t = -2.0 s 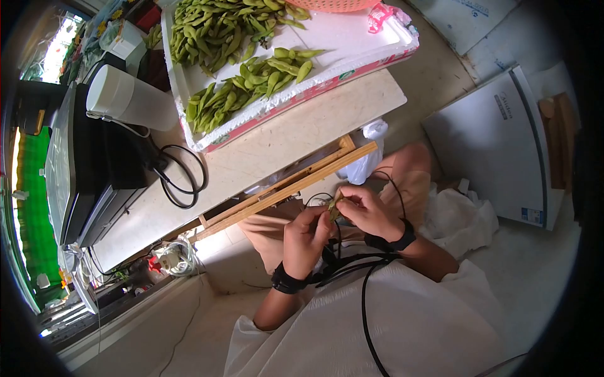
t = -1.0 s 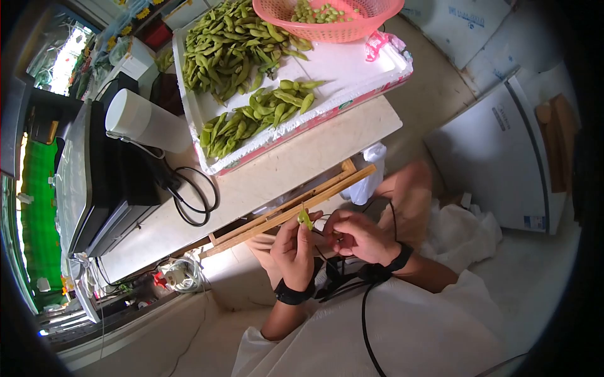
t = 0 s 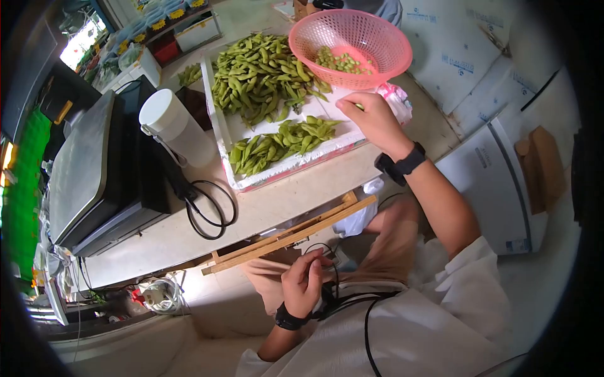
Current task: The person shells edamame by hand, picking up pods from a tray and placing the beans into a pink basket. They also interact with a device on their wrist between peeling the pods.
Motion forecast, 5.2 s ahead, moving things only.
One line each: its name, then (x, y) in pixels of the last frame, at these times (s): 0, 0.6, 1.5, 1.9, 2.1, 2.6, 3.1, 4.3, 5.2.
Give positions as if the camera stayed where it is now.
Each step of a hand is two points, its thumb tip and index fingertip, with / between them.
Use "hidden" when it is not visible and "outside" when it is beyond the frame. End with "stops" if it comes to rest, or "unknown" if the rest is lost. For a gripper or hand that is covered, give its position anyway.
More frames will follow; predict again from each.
green edamame pod: hidden hidden (277, 116) (279, 112) (305, 218) (333, 242) (334, 241) (339, 244) (334, 251)
left hand: (317, 262)/(321, 252) (316, 264)/(321, 256) (305, 267)/(310, 258) (306, 266)/(311, 258) (310, 265)/(306, 251) (336, 253)/(328, 248) (336, 253)/(331, 245) (333, 254)/(336, 251) (329, 256)/(332, 254)
right hand: (339, 107)/(340, 107) (358, 41)/(350, 48) (289, 113)/(282, 110) (286, 109)/(289, 100) (312, 221)/(314, 213) (343, 248)/(340, 247) (345, 245)/(339, 244) (340, 255)/(344, 253) (340, 252)/(338, 247)

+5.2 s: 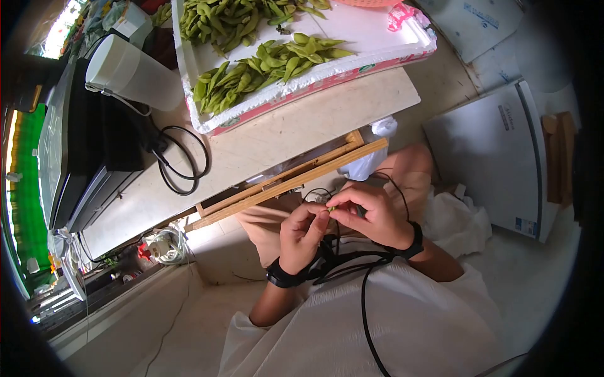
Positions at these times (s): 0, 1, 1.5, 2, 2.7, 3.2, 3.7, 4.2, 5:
green edamame pod: (330, 209) (330, 214) (329, 206) (330, 217) (334, 40) hidden hidden hidden hidden
green edamame pod: hidden hidden hidden hidden hidden hidden hidden (313, 213) (350, 207)
left hand: (324, 215)/(327, 212) (324, 216)/(319, 209) (317, 215)/(314, 202) (315, 223)/(315, 211) (302, 242)/(306, 224) (283, 244)/(292, 234) (271, 244)/(278, 233) (311, 222)/(302, 200) (344, 217)/(346, 203)
right hand: (337, 213)/(335, 206) (335, 220)/(334, 206) (360, 185)/(352, 196) (346, 210)/(338, 210) (333, 31)/(343, 38) (289, 14)/(290, 15) (287, 9)/(292, 9) (326, 219)/(329, 214) (362, 210)/(356, 208)

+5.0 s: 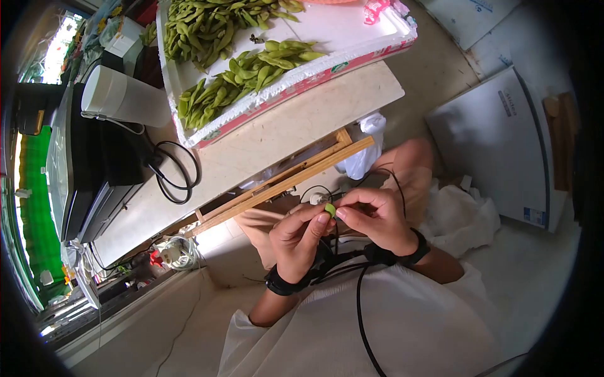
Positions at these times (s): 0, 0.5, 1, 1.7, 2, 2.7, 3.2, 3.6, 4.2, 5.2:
green edamame pod: (330, 209) (333, 213) (333, 210) (321, 210) (320, 220) (320, 222) (294, 50) hidden hidden hidden
left hand: (325, 219)/(327, 205) (329, 223)/(332, 210) (335, 222)/(326, 210) (317, 219)/(302, 209) (314, 229)/(301, 223) (311, 226)/(302, 206) (285, 231)/(287, 216) (271, 236)/(275, 224) (270, 240)/(275, 228) (325, 230)/(324, 218)
right hand: (342, 212)/(336, 210) (341, 214)/(341, 214) (342, 213)/(348, 214) (336, 216)/(334, 207) (318, 229)/(317, 213) (323, 213)/(321, 211) (302, 37)/(307, 40) (219, 39)/(222, 35) (216, 45)/(217, 44) (341, 213)/(340, 202)

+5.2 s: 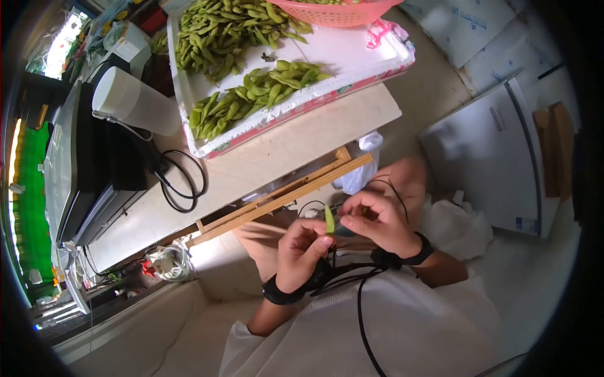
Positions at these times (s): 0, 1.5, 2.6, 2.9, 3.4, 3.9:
green edamame pod: (329, 219) (335, 221) (340, 222) (328, 220) (344, 224) (341, 222)
left hand: (329, 240)/(327, 228) (335, 237)/(326, 227) (331, 233)/(332, 229) (324, 230)/(313, 225) (330, 237)/(330, 232) (329, 233)/(325, 225)
right hand: (343, 223)/(342, 213) (340, 229)/(344, 226) (339, 228)/(342, 232) (349, 212)/(343, 214) (334, 239)/(337, 229) (347, 225)/(338, 219)

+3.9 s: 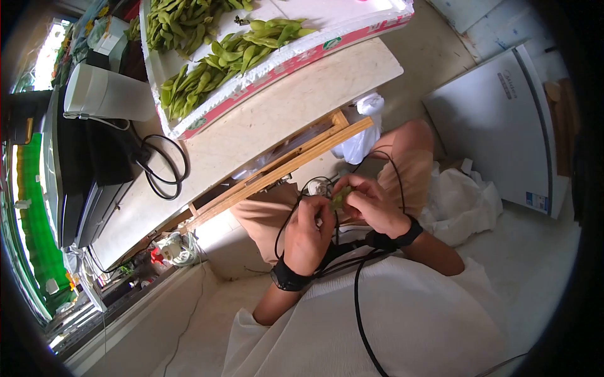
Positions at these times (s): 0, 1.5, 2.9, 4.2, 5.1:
green edamame pod: (340, 197) (330, 200) (318, 195) (257, 15) hidden
left hand: (327, 210)/(322, 202) (314, 202)/(313, 190) (309, 201)/(302, 189) (288, 221)/(290, 207) unknown
right hand: (347, 200)/(337, 194) (335, 208)/(329, 207) (342, 199)/(342, 200) (245, 9)/(252, 15) unknown

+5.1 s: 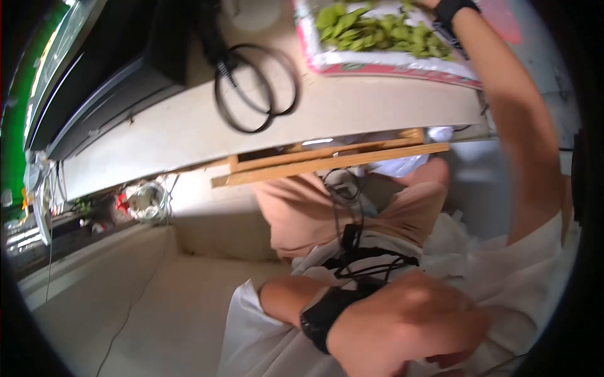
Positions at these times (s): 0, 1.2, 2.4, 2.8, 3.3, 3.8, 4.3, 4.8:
green edamame pod: hidden (437, 208) (421, 193) (464, 44) hidden hidden hidden hidden

